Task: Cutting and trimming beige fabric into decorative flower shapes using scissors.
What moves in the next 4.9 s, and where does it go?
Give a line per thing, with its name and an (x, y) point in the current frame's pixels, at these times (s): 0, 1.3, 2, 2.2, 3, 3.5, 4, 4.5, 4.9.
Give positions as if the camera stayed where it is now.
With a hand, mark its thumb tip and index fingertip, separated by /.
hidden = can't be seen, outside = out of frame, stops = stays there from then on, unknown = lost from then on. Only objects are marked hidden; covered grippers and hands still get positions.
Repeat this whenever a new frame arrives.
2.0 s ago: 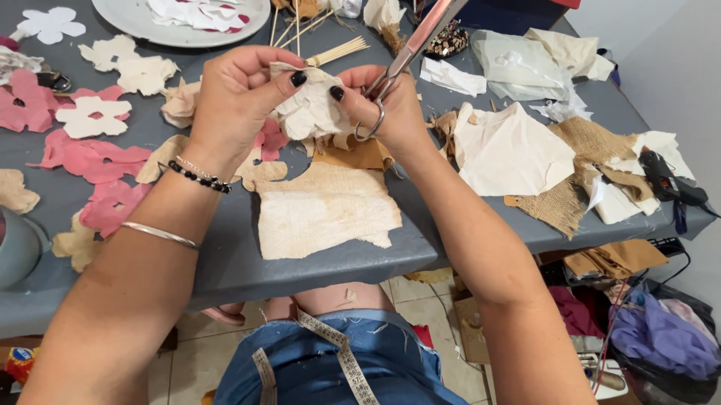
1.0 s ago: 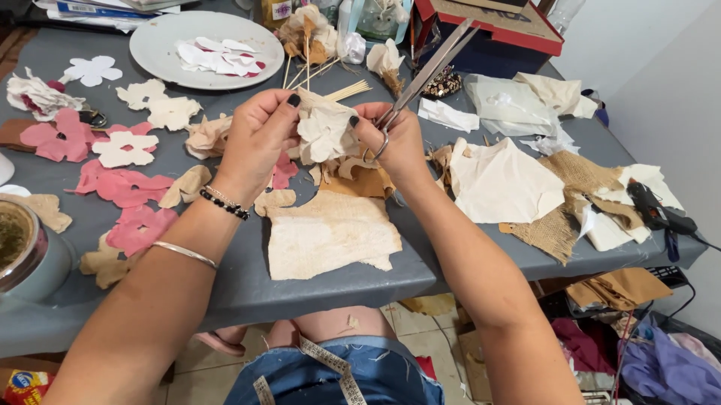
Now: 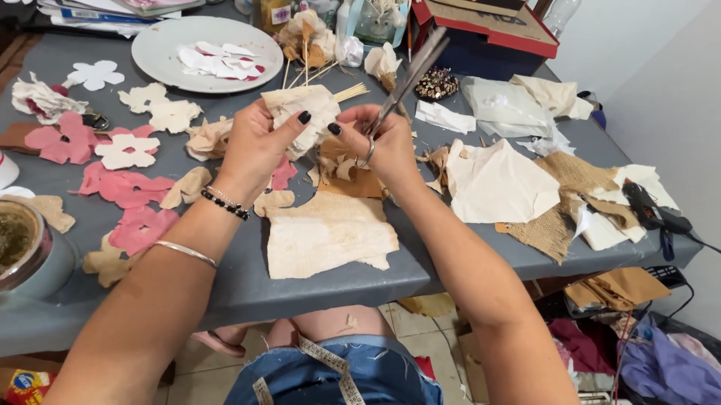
cream fabric flower piece: (304, 116) (311, 122) (315, 128) (309, 130) (312, 133) (319, 131) (298, 109) (265, 82) (256, 85)
large metal scissors: (398, 93) (398, 92) (392, 93) (388, 95) (401, 107) (407, 109) (390, 84) (305, 132) (302, 131)
left hand: (312, 107)/(306, 98) (283, 92)/(298, 114) (322, 130)/(322, 107) (317, 116)/(319, 116) (314, 128)/(289, 94) (330, 144)/(334, 120) (303, 116)/(303, 88) (267, 95)/(268, 67) (267, 101)/(267, 74)
right hand: (332, 126)/(342, 115) (341, 126)/(343, 131) (336, 131)/(341, 135) (328, 135)/(334, 134) (332, 121)/(340, 117) (338, 116)/(344, 113) (362, 103)/(350, 129) (291, 161)/(306, 182) (291, 162)/(306, 179)

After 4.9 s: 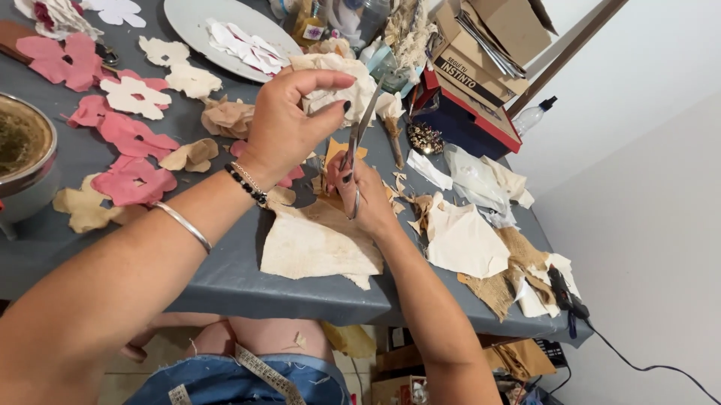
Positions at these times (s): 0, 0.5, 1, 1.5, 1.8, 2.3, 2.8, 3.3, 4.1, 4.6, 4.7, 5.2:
cream fabric flower piece: (338, 88) (330, 80) (335, 79) (372, 118) (385, 132) (375, 221) (374, 252) (370, 253) (360, 252) (353, 305) stops
large metal scissors: (356, 141) (353, 139) (362, 158) (395, 202) (402, 217) (401, 262) (389, 284) (386, 285) (394, 287) (423, 304) (426, 308) (406, 335)
left hand: (341, 104)/(353, 83) (339, 99)/(345, 75) (347, 103)/(355, 75) (379, 156)/(396, 129) (392, 163)/(408, 149) (385, 235)/(399, 212) (376, 265)/(386, 246) (371, 269)/(380, 248) (362, 270)/(377, 249) (349, 330)/(366, 335) (350, 332)/(363, 334) (352, 313)/(359, 321)
right hand: (346, 164)/(335, 184) (343, 167)/(335, 187) (355, 186)/(352, 201) (377, 244)/(385, 252) (389, 263)/(394, 271) (406, 306)/(381, 312) (389, 322)/(361, 334) (379, 323)/(358, 341) (387, 318)/(372, 336) (370, 320)/(375, 311) (369, 323)/(375, 317) (396, 379)/(374, 359)

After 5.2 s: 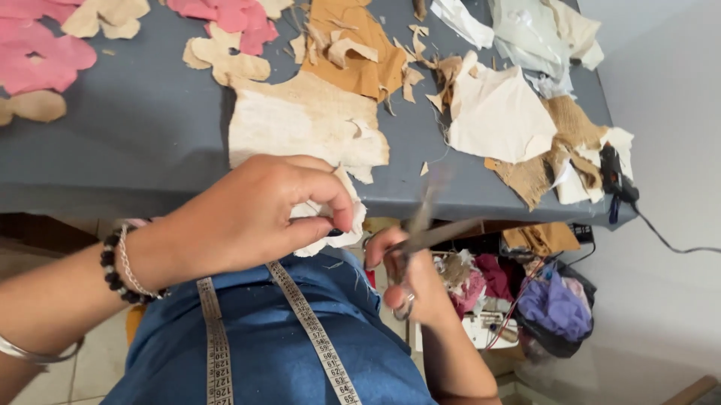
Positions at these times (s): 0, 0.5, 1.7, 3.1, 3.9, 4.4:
cream fabric flower piece: (336, 216) (334, 216) (324, 209) (339, 211) (351, 245) (348, 214)
large metal scissors: (410, 243) (359, 259) (352, 251) (361, 237) (435, 228) (433, 233)
left hand: (336, 226)/(345, 235) (337, 220)/(348, 230) (317, 208)/(338, 218) (342, 220)/(355, 208) (344, 264)/(367, 221) (354, 274)/(345, 216)
right hand: (392, 296)/(375, 265) (355, 315)/(345, 292) (349, 305)/(346, 292) (353, 288)/(348, 282) (370, 253)/(381, 234) (371, 231)/(383, 233)

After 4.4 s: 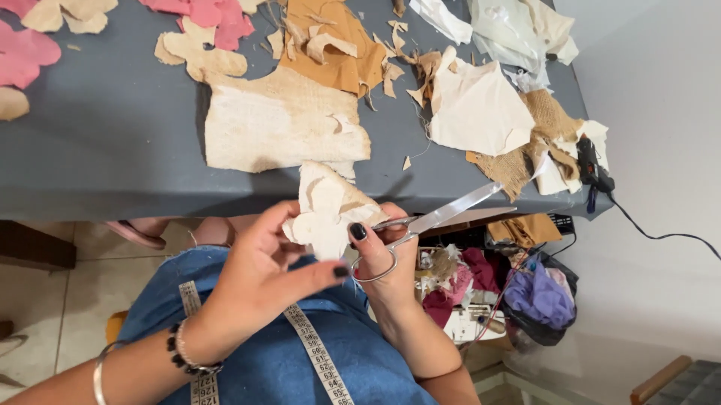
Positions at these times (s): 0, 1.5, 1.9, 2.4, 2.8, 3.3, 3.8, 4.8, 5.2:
cream fabric flower piece: (331, 210) (314, 189) (311, 183) (309, 182) (307, 191) (311, 196) (312, 189) (332, 209) (338, 194)
large metal scissors: (417, 226) (342, 241) (344, 237) (346, 236) (340, 224) (346, 215) (357, 220) (416, 216) (405, 217)
left hand: (339, 269)/(328, 213) (319, 207)/(320, 183) (318, 202)/(315, 182) (318, 201)/(314, 174) (329, 204)/(328, 186) (340, 199)/(349, 182) (331, 204)/(333, 181) (322, 235)/(319, 227) (321, 224)/(305, 177)
right hand: (355, 227)/(368, 229) (331, 290)/(334, 286) (331, 288)/(336, 282) (331, 291)/(341, 279) (335, 287)/(332, 280) (338, 276)/(330, 280) (340, 272)/(350, 264) (353, 234)/(362, 222) (351, 224)/(357, 216)

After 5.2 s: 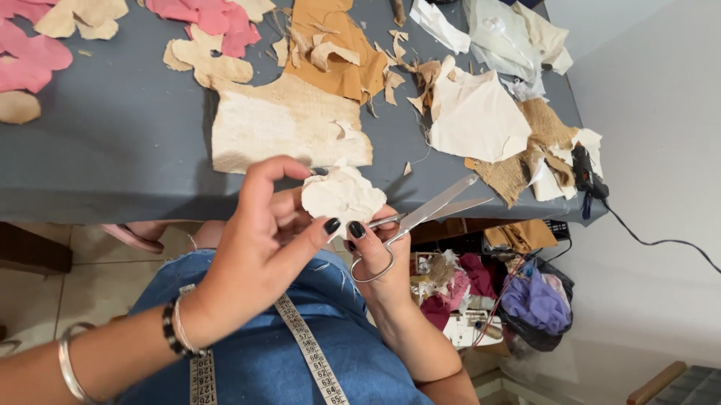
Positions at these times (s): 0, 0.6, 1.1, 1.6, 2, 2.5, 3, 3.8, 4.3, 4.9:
cream fabric flower piece: (342, 198) (337, 187) (346, 184) (326, 163) (341, 194) (339, 189) (334, 194) (342, 225) (328, 258) (332, 232)
large metal scissors: (408, 222) (394, 254) (348, 254) (344, 259) (346, 254) (351, 246) (354, 247) (404, 235) (403, 250) (357, 279)
left hand: (326, 226)/(312, 180) (322, 213)/(346, 185) (324, 214)/(352, 192) (306, 191)/(331, 166) (318, 217)/(345, 190) (316, 214)/(347, 189) (316, 209)/(357, 185) (331, 251)/(336, 221) (339, 262)/(347, 247) (335, 230)/(330, 192)
right hand: (355, 227)/(360, 220) (377, 298)/(347, 271) (347, 312)/(329, 291) (343, 318)/(327, 296) (346, 312)/(331, 292) (346, 300)/(343, 285) (344, 295)/(352, 280) (359, 268)/(352, 237) (346, 266)/(349, 251) (366, 332)/(338, 310)

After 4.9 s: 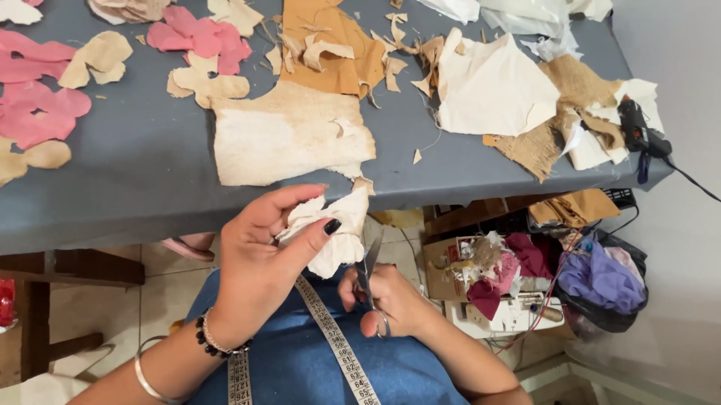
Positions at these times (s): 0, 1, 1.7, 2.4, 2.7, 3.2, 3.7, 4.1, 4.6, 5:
cream fabric flower piece: (327, 231) (335, 222) (332, 222) (342, 225) (336, 223) (337, 215) (337, 215) (337, 208) (334, 209) (345, 194)
large metal scissors: (365, 273) (363, 252) (378, 248) (385, 245) (385, 247) (391, 245) (393, 247) (397, 243) (402, 247) (409, 237)
left hand: (329, 228)/(321, 191) (332, 221)/(302, 201) (334, 223)/(314, 186) (345, 227)/(351, 175) (342, 227)/(350, 162) (337, 222)/(369, 140) (338, 220)/(384, 148) (339, 212)/(367, 144) (330, 201)/(373, 149) (345, 192)/(397, 135)
right hand: (372, 326)/(353, 305) (360, 300)/(358, 290) (369, 304)/(380, 287) (376, 303)/(378, 285) (378, 302)/(384, 284) (381, 298)/(396, 281) (391, 304)/(404, 279) (395, 299)/(412, 278) (397, 294)/(418, 282) (405, 285)/(426, 275)

